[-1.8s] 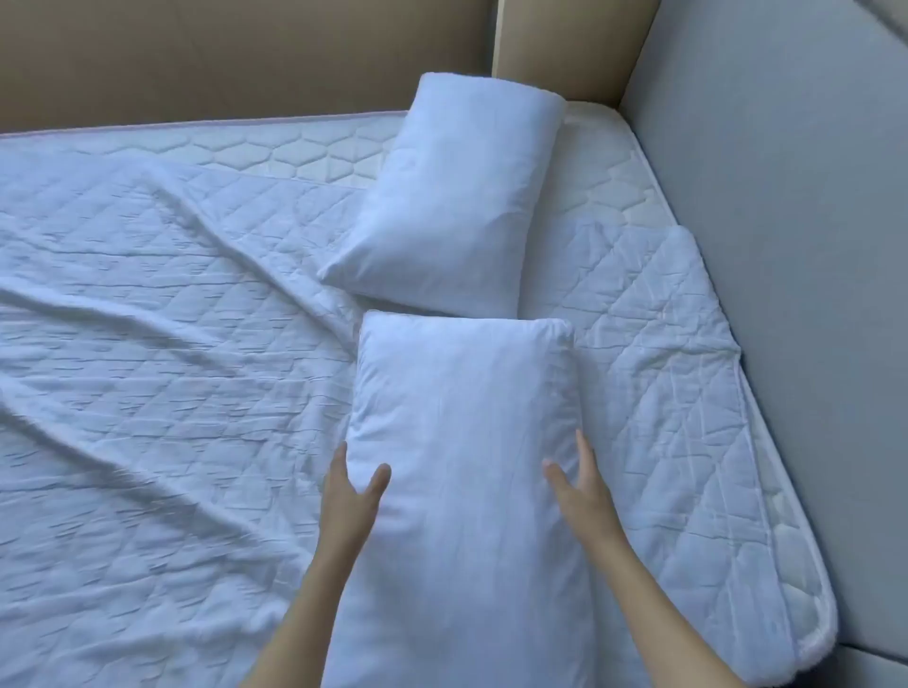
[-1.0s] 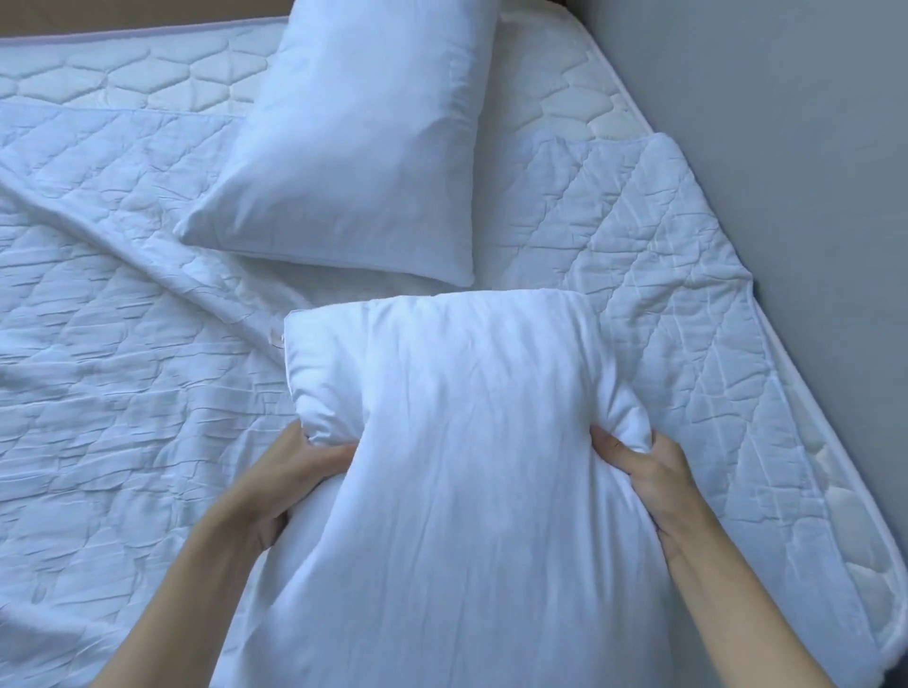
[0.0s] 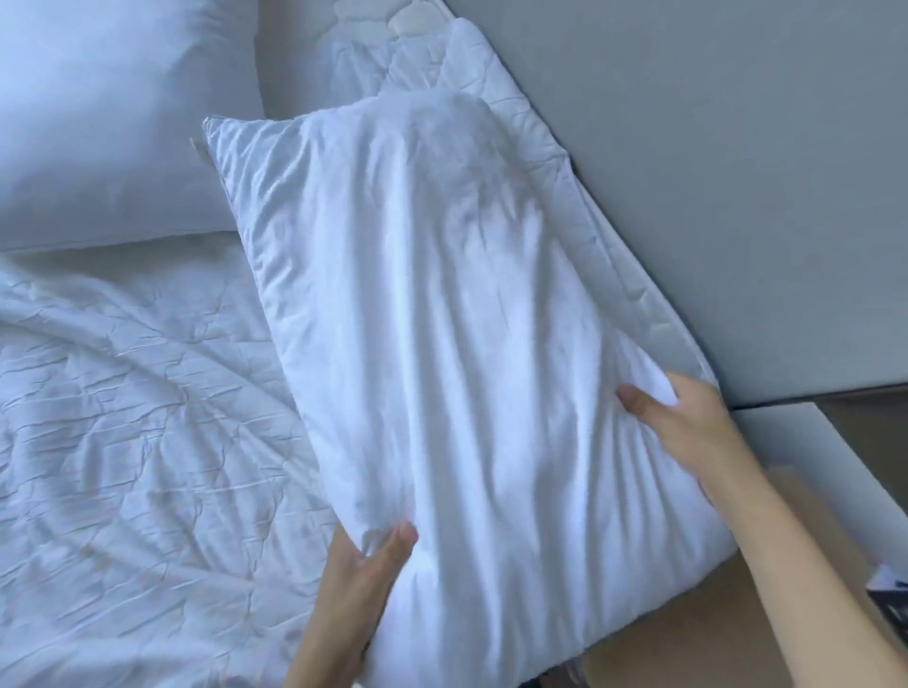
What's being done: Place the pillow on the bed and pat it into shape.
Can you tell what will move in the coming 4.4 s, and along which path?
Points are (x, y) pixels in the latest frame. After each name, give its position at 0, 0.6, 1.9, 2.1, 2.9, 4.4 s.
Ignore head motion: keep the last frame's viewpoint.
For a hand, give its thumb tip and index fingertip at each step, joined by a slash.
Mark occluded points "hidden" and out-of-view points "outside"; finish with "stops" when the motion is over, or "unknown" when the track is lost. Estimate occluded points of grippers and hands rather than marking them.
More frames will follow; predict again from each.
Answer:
white pillow: (468, 383) (519, 353) stops
left hand: (424, 532)/(402, 489) (544, 375)/(553, 333) (442, 407)/(435, 341) (309, 357)/(276, 289) (450, 213)/(470, 181) (392, 269)/(412, 228)
right hand: (617, 386)/(617, 376) (545, 380)/(562, 331) (415, 542)/(424, 450) (531, 643)/(509, 572) (648, 461)/(679, 468) (582, 535)/(633, 538)

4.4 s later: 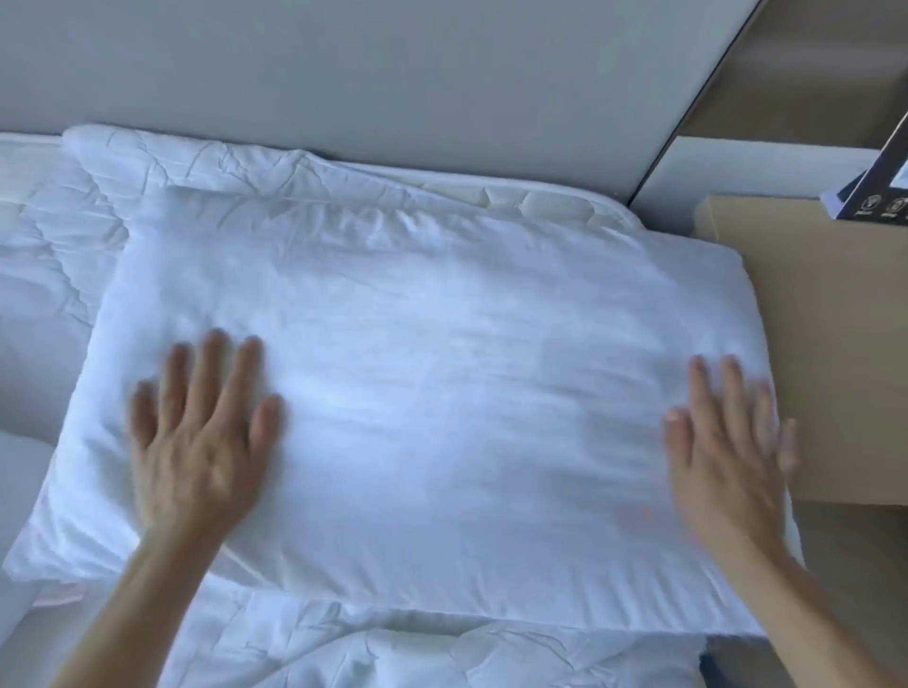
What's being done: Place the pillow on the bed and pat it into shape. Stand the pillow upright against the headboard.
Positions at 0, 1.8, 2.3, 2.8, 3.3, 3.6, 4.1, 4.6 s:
white pillow: (433, 404) (445, 422) (531, 292) outside (699, 48) (673, 51) (612, 100) (618, 79)
left hand: (273, 403)/(246, 348) (250, 492)/(267, 463) unknown
right hand: (679, 411)/(706, 366) (633, 541)/(617, 501) unknown

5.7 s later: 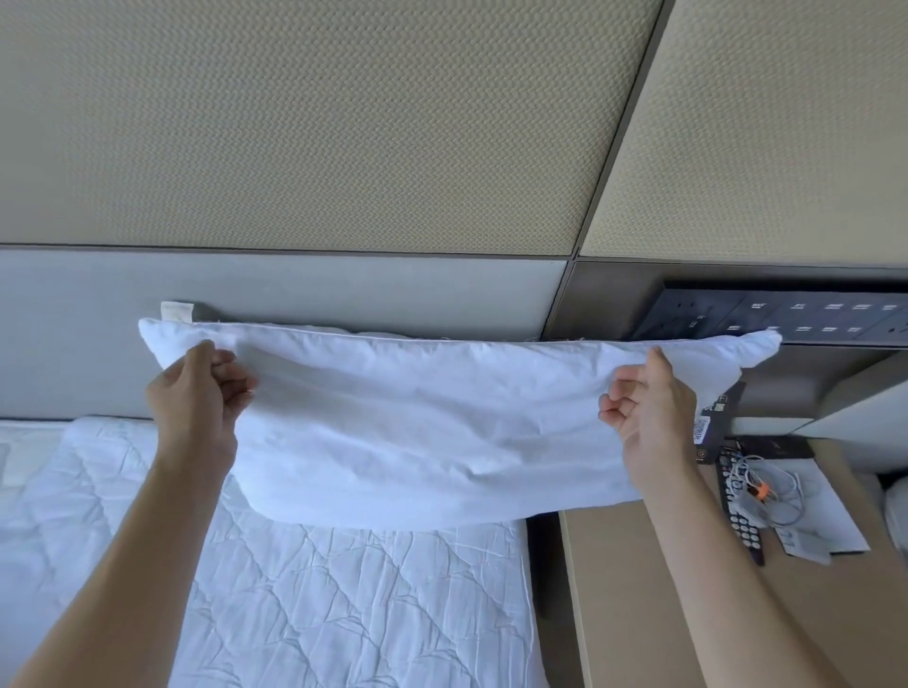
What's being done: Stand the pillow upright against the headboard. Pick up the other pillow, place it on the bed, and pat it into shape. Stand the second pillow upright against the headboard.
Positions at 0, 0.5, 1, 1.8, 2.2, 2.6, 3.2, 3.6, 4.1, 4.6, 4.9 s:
white pillow: (447, 426) (256, 420) stops
white pillow: outside outside outside outside outside outside outside outside (10, 552) outside outside
left hand: (220, 350)/(232, 360) (12, 533)/outside outside outside outside outside outside outside outside outside outside
right hand: (649, 350)/(616, 376) (286, 433)/(296, 402) outside outside (65, 571)/(84, 553) outside outside outside/(37, 490) outside/(20, 456) outside outside

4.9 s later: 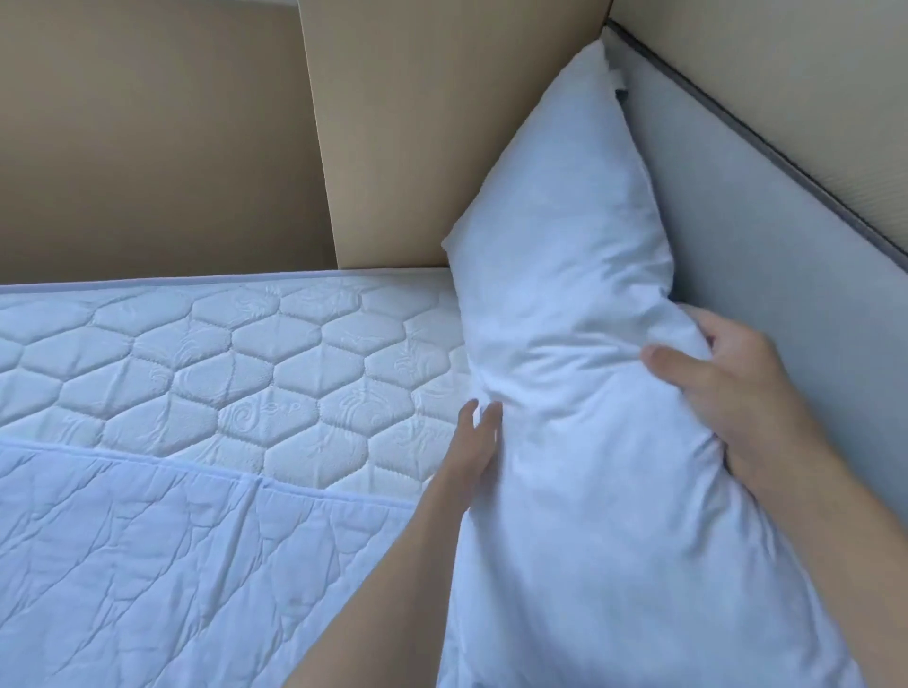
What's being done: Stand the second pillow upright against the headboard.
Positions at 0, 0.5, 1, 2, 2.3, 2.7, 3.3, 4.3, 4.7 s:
white pillow: (589, 383) (593, 393) (619, 339) (639, 457) (640, 462) (655, 505) (763, 665) outside outside
left hand: (498, 404)/(481, 398) (551, 531)/(512, 512) (557, 320)/(518, 313) outside outside outside outside outside outside
right hand: (643, 356)/(635, 330) (622, 386)/(640, 384) (695, 302)/(691, 309) (829, 472)/(853, 513) outside outside outside outside outside

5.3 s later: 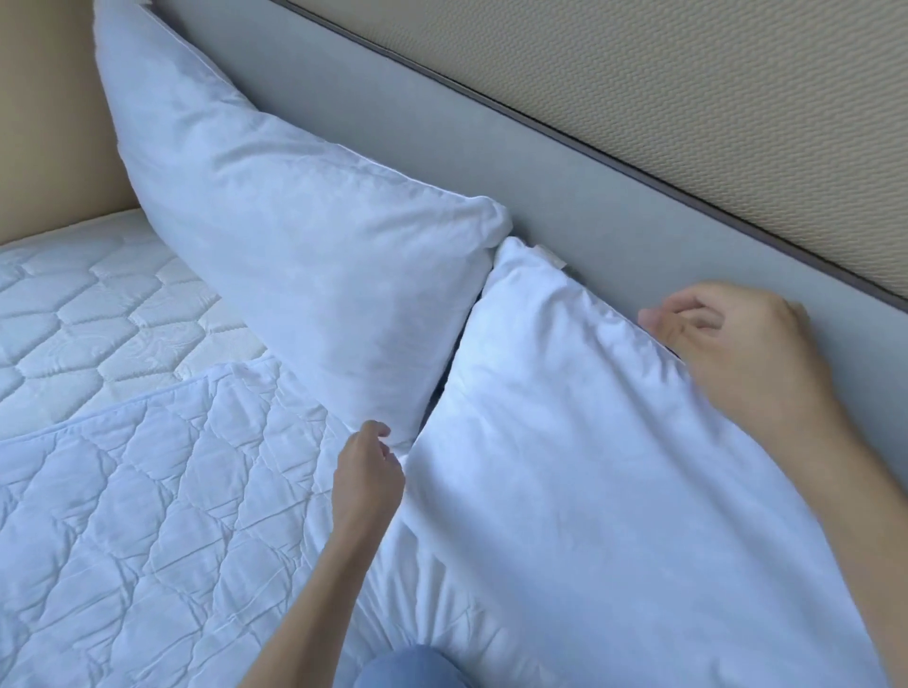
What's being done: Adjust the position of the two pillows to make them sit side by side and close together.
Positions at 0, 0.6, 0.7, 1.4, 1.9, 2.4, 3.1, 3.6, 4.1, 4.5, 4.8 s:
white pillow: (631, 496) (619, 571) (602, 562) (655, 570) (649, 591) (662, 594) (625, 538) (626, 547) (655, 583) (623, 534) (602, 533)
left hand: (381, 457)/(387, 431) (729, 483)/(735, 435) (712, 472)/(721, 442) (773, 412)/(788, 417) outside outside outside outside outside outside outside
right hand: (640, 309)/(654, 317) outside outside outside outside outside outside outside outside outside outside

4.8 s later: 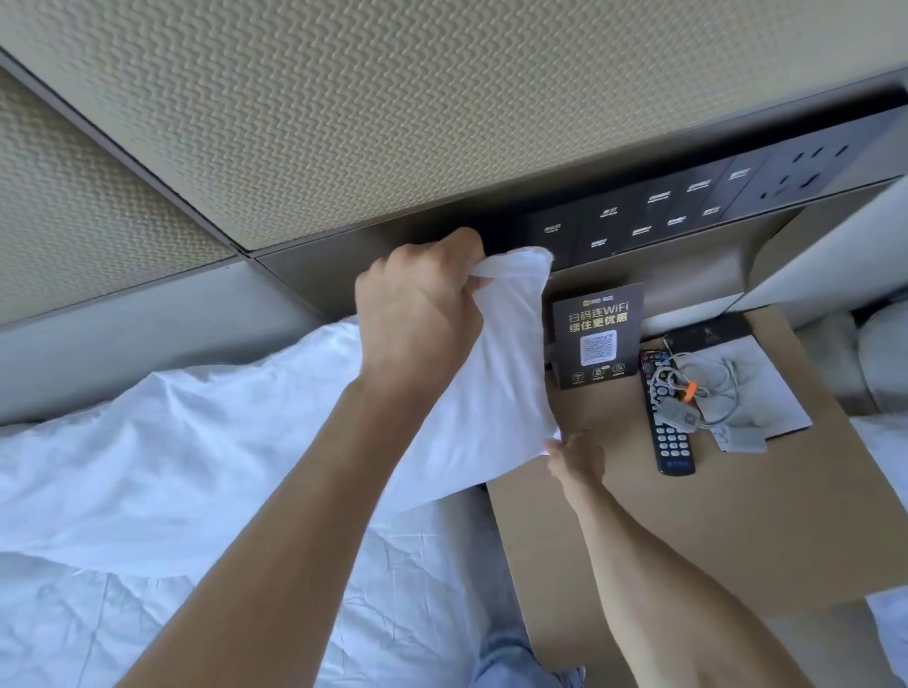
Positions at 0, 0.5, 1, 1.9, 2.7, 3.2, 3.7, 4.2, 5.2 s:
white pillow: (263, 447) (249, 458) (257, 473) (228, 480) (176, 505) (146, 512) (61, 542) outside (6, 562)
left hand: (445, 278)/(451, 283) (466, 326)/(469, 312) (294, 360)/(279, 367) (215, 381)/(186, 393) outside outside outside (85, 616)/(95, 601) outside
right hand: (545, 446)/(553, 457) (542, 284)/(536, 260) (558, 273)/(561, 272) (284, 355)/(273, 363) (150, 389)/(111, 412) (67, 411)/(25, 439) outside outside outside

